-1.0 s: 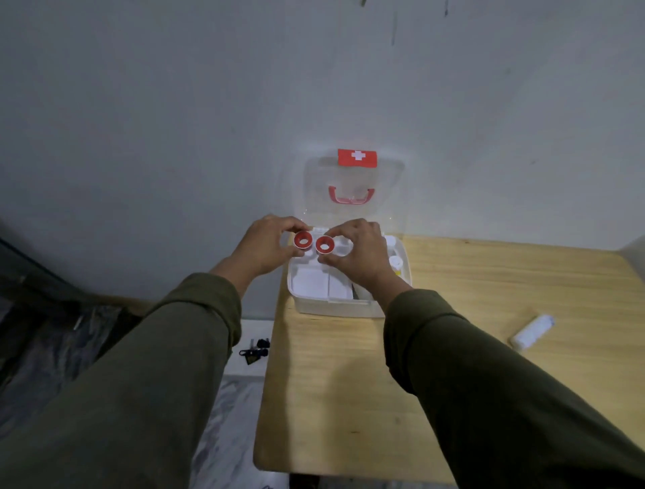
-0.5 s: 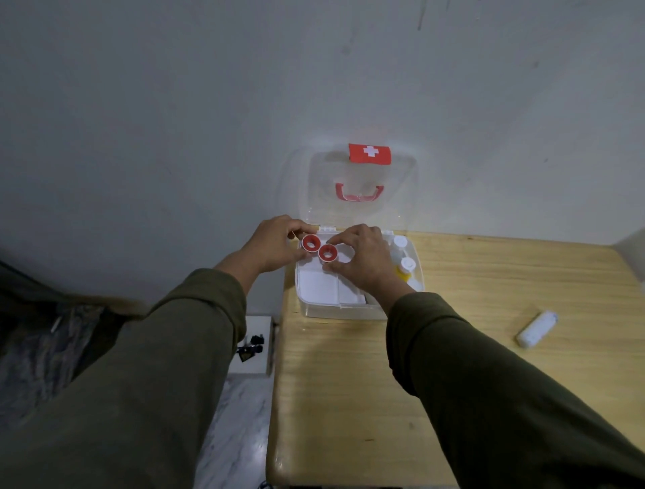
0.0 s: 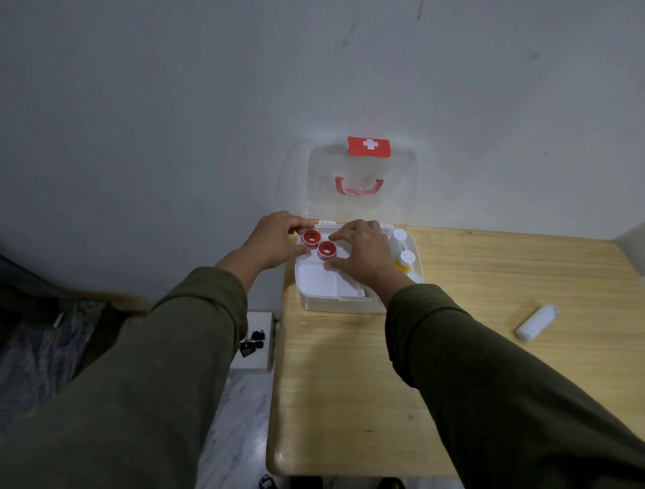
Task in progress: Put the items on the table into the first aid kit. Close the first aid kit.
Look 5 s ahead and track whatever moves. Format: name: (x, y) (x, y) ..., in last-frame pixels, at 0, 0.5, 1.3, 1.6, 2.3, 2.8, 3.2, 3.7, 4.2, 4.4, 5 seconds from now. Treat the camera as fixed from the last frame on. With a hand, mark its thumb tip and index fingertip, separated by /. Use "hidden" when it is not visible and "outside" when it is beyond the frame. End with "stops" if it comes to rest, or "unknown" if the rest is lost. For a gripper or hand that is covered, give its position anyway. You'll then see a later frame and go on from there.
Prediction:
long white bandage roll: (536, 322) (536, 322) (536, 322) (536, 327) (551, 327) (519, 269) (391, 250) (357, 265) (350, 266) stops
small white labeled gauze pack: hidden hidden (553, 392) (546, 383) (518, 359) (434, 295) (329, 270) (315, 277) (314, 277) (321, 276) (321, 276)
left hand: (311, 249)/(313, 221) (380, 219)/(373, 200) (565, 391)/(537, 341) (563, 403)/(540, 354) (535, 377)/(519, 338) (449, 320)/(434, 275) (339, 295)/(332, 251) (328, 295)/(321, 260) (327, 280)/(316, 243) (325, 222)/(299, 171) (348, 190)/(320, 136)
right hand: (322, 257)/(331, 234) (417, 217)/(425, 194) (542, 328)/(549, 303) (536, 324)/(532, 307) (539, 328)/(536, 296) (504, 268)/(508, 227) (375, 250)/(389, 212) (340, 260)/(357, 226) (351, 228)/(364, 212) (385, 171)/(402, 153) (400, 128)/(376, 145)

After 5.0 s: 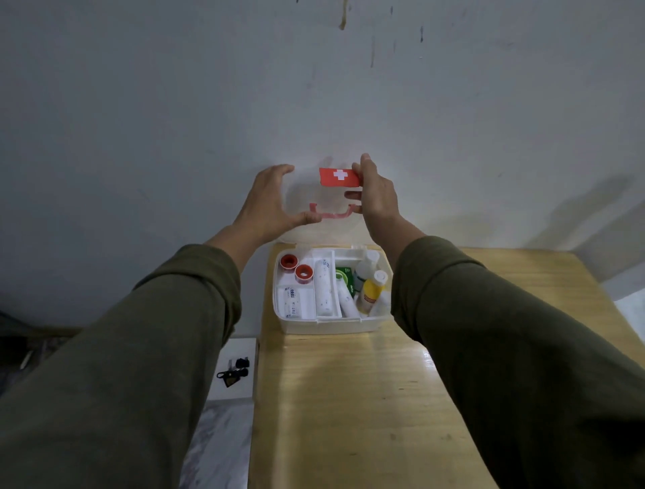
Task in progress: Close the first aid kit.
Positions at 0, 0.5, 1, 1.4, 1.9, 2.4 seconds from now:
clear first aid kit lid with red handle: (331, 205) (341, 241) (336, 280) (333, 277) (332, 265) (328, 246)
left hand: (320, 216)/(291, 166) (326, 286)/(298, 214) (332, 352)/(309, 280) (322, 343)/(302, 273) (312, 307)/(303, 253) (309, 281)/(302, 231)
right hand: (364, 158)/(344, 173) (374, 224)/(359, 229) (353, 326)/(355, 301) (346, 333)/(359, 291) (336, 305)/(346, 262) (333, 280)/(339, 238)

